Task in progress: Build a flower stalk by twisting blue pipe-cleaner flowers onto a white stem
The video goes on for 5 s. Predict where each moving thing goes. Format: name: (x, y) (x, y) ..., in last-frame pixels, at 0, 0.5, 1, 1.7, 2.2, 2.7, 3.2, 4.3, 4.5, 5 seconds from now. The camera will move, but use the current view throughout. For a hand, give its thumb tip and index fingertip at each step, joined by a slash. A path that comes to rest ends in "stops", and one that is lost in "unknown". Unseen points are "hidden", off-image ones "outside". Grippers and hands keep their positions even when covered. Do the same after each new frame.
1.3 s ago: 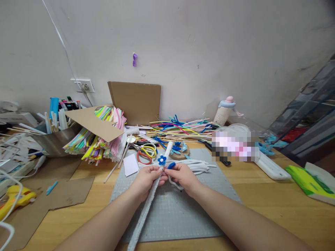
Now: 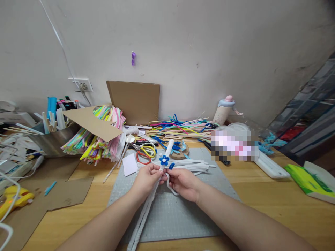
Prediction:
white pipe-cleaner stem with blue flower: (158, 181) (158, 181) (155, 181) (151, 179) (157, 178) (162, 181) stops
blue pipe-cleaner leaf loop: (172, 166) (172, 165) (171, 165) (171, 164) (157, 189) hidden hidden hidden hidden hidden
left hand: (167, 171)/(162, 169) (167, 170)/(162, 169) (164, 169)/(159, 168) (158, 168)/(154, 166) (165, 173)/(160, 173) (167, 179)/(162, 176) (168, 177)/(164, 177) (162, 179)/(162, 180) (163, 178)/(162, 178) (165, 178)/(162, 176)
right hand: (166, 170)/(165, 170) (166, 170)/(165, 172) (164, 169)/(161, 170) (165, 170)/(163, 176) (170, 162)/(170, 163) (169, 172)/(167, 169) (167, 172)/(166, 170) (168, 174)/(166, 173) (167, 172)/(167, 169) (166, 170)/(166, 166)

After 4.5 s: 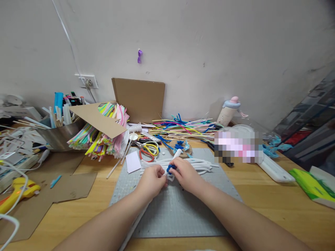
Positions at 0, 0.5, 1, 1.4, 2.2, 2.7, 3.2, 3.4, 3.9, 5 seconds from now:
white pipe-cleaner stem with blue flower: (165, 177) (165, 177) (159, 180) (148, 173) (155, 178) (157, 178) (158, 177) stops
blue pipe-cleaner leaf loop: hidden hidden hidden (157, 185) (172, 167) (173, 163) (172, 162) (170, 163) (172, 161) (173, 161)
left hand: (166, 177)/(166, 176) (168, 176)/(166, 175) (169, 170)/(163, 169) (159, 162)/(154, 162) (165, 168)/(163, 167) stops
right hand: (171, 170)/(170, 168) (170, 168)/(169, 165) (172, 164)/(174, 160) (160, 186)/(154, 183) (168, 170)/(166, 169) (166, 168)/(167, 165) (165, 166)/(167, 167) (164, 169)/(164, 169) (168, 165)/(170, 167) (168, 165)/(170, 167)

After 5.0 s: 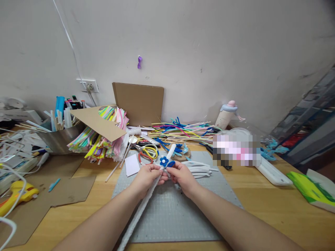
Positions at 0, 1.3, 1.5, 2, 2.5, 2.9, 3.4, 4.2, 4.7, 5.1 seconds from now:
left hand: (165, 171)/(162, 170) (160, 166)/(158, 165) (162, 165)/(158, 165) (162, 165)/(157, 164) (161, 165)/(158, 164) (162, 165)/(160, 166) (168, 171)/(164, 171) (168, 170)/(165, 170) (168, 170)/(165, 171) (162, 165)/(158, 166)
right hand: (166, 168)/(169, 170) (165, 175)/(162, 179) (166, 181)/(164, 185) (172, 172)/(168, 173) (166, 177)/(162, 182) (165, 175)/(163, 182) (166, 169)/(166, 169) (167, 168)/(167, 168) (167, 168)/(167, 167) (165, 170)/(164, 172)

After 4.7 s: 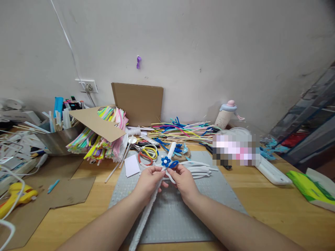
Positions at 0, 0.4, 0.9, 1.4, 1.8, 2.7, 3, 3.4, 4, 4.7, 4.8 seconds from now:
white pipe-cleaner stem with blue flower: (160, 181) (154, 178) (154, 177) (170, 177) (193, 204) (163, 179) (169, 180) stops
blue pipe-cleaner leaf loop: (174, 165) (167, 160) (167, 159) (189, 182) (232, 225) (177, 150) (181, 154) (181, 157) (183, 159) stops
left hand: (168, 171)/(165, 171) (161, 166)/(157, 166) (161, 165)/(157, 165) (174, 178)/(173, 181) (199, 206)/(197, 209) (173, 157)/(171, 157) (177, 164)/(175, 163) stops
right hand: (167, 168)/(167, 168) (164, 171)/(164, 173) (172, 167)/(171, 172) (184, 182)/(185, 191) (194, 175)/(193, 181) (178, 161)/(176, 164) (177, 157)/(175, 158) (178, 162)/(176, 162) (176, 162)/(175, 163) (177, 162)/(178, 165) (178, 162)/(178, 166)

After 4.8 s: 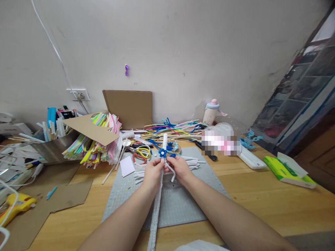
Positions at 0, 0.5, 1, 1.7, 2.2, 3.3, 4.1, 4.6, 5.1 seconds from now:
white pipe-cleaner stem with blue flower: (161, 174) (160, 174) (159, 174) (161, 174) (160, 174) (164, 177) (161, 174) (162, 160) (174, 179)
blue pipe-cleaner leaf loop: (172, 155) (170, 155) (167, 153) (170, 152) (170, 152) (174, 154) (170, 154) (177, 154) (197, 197)
left hand: (167, 161)/(165, 160) (167, 160)/(165, 160) (164, 159)/(161, 159) (167, 162)/(165, 159) (166, 160)/(165, 161) (170, 163)/(169, 163) (166, 161)/(165, 161) (169, 158)/(167, 161) (175, 181)/(180, 188)
right hand: (167, 158)/(168, 161) (166, 158)/(166, 161) (166, 159)/(168, 163) (169, 157)/(171, 161) (167, 160)/(168, 165) (168, 158)/(170, 161) (168, 158)/(169, 162) (183, 170)/(183, 176) (183, 163)/(189, 169)

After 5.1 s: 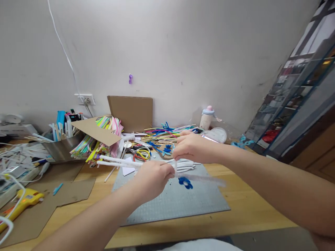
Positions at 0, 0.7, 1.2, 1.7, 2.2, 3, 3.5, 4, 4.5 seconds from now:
white pipe-cleaner stem with blue flower: (170, 172) (164, 160) (170, 175) (164, 165) (171, 184) (162, 166) (164, 168) (163, 171) (148, 169)
blue pipe-cleaner leaf loop: (188, 186) (179, 162) (188, 191) (178, 166) (190, 203) (168, 138) (166, 139) (166, 141) (157, 145)
left hand: (171, 174)/(175, 179) (165, 162)/(164, 164) (169, 175)/(170, 178) (165, 166)/(165, 168) (170, 184)/(174, 190) (168, 151)/(167, 150) (165, 150)/(164, 151) (165, 152)/(165, 155) (152, 156)/(151, 159)
right hand: (177, 157)/(181, 162) (177, 179)/(176, 185) (175, 163)/(176, 169) (176, 177)/(174, 181) (174, 177)/(178, 183) (171, 154)/(167, 155) (166, 153)/(165, 155) (165, 161)/(161, 162) (168, 166)/(167, 164)

